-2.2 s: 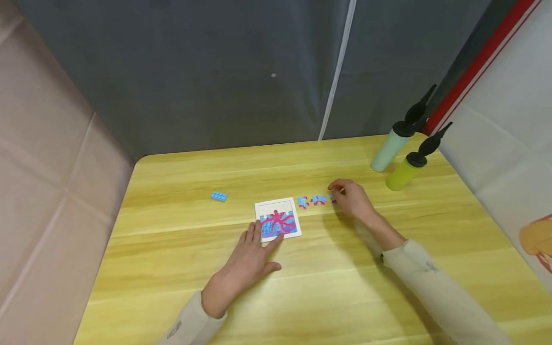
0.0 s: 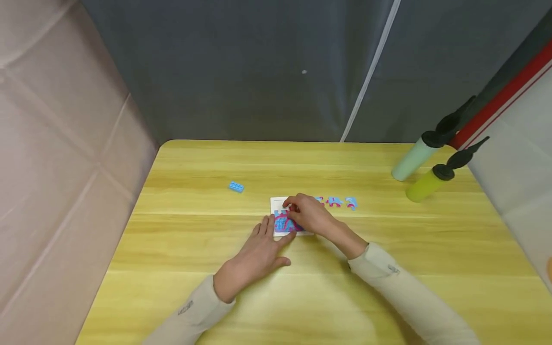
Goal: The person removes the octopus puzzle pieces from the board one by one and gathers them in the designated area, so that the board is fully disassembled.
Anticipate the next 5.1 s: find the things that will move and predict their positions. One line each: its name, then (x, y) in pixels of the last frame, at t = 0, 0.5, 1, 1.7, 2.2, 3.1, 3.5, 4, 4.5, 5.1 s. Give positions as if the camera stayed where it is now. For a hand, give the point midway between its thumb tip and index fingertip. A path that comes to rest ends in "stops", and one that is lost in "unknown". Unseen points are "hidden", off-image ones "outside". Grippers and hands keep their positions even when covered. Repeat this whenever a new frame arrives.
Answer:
blue edge puzzle piece with pink tentacle: (280, 215) (281, 214) (280, 214) (281, 213) (292, 210) (300, 213) (304, 214) (312, 216) (319, 217) (322, 218)
right hand: (284, 212) (285, 214) (284, 212) (285, 210) (295, 208) (304, 212) (310, 213) (316, 214) (324, 215) (326, 216)

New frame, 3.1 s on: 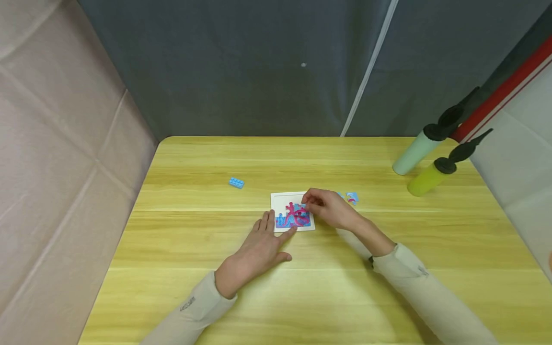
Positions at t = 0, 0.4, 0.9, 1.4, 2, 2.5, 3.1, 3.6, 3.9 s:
blue edge puzzle piece with pink tentacle: (300, 209) (304, 210) (312, 211) (319, 212) stops
right hand: (304, 207) (310, 209) (317, 210) (324, 210) (327, 212) (327, 212) (327, 213) (322, 211) (317, 210)

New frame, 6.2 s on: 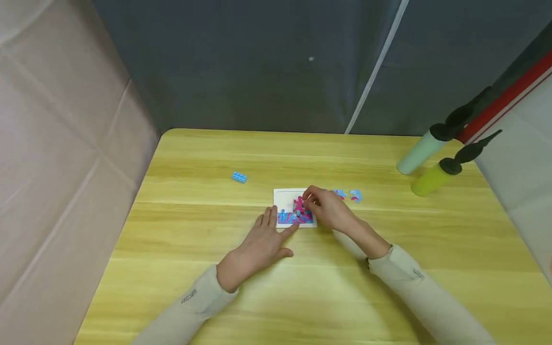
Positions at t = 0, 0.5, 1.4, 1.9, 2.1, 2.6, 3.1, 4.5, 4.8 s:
pink octopus body puzzle piece: (299, 205) (307, 204) (322, 204) (329, 204) (332, 204) (336, 207) (340, 208) (342, 211) (342, 212)
right hand: (304, 203) (314, 203) (328, 204) (337, 205) (339, 205) (344, 205) (347, 206) (347, 210) (343, 207)

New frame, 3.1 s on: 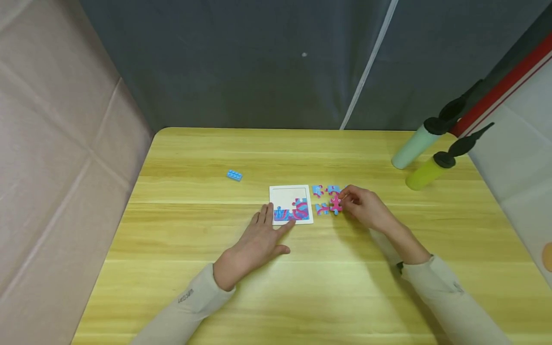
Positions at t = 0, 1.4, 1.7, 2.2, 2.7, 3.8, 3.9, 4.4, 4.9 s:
right hand: (343, 202) (342, 206) (339, 203) (321, 201) (309, 204) (305, 204) (305, 204) (307, 202) (309, 201)

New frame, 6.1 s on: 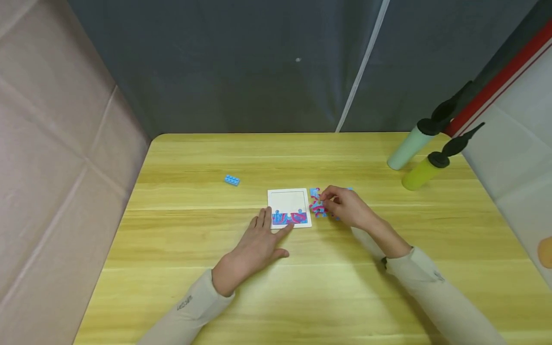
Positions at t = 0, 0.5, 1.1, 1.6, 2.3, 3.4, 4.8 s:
blue edge puzzle piece with pink stripes: (317, 206) (323, 207) (330, 207) (338, 206) (348, 205) (352, 208) hidden
right hand: (324, 203) (330, 204) (337, 204) (346, 203) (355, 203) (356, 204) (325, 206)

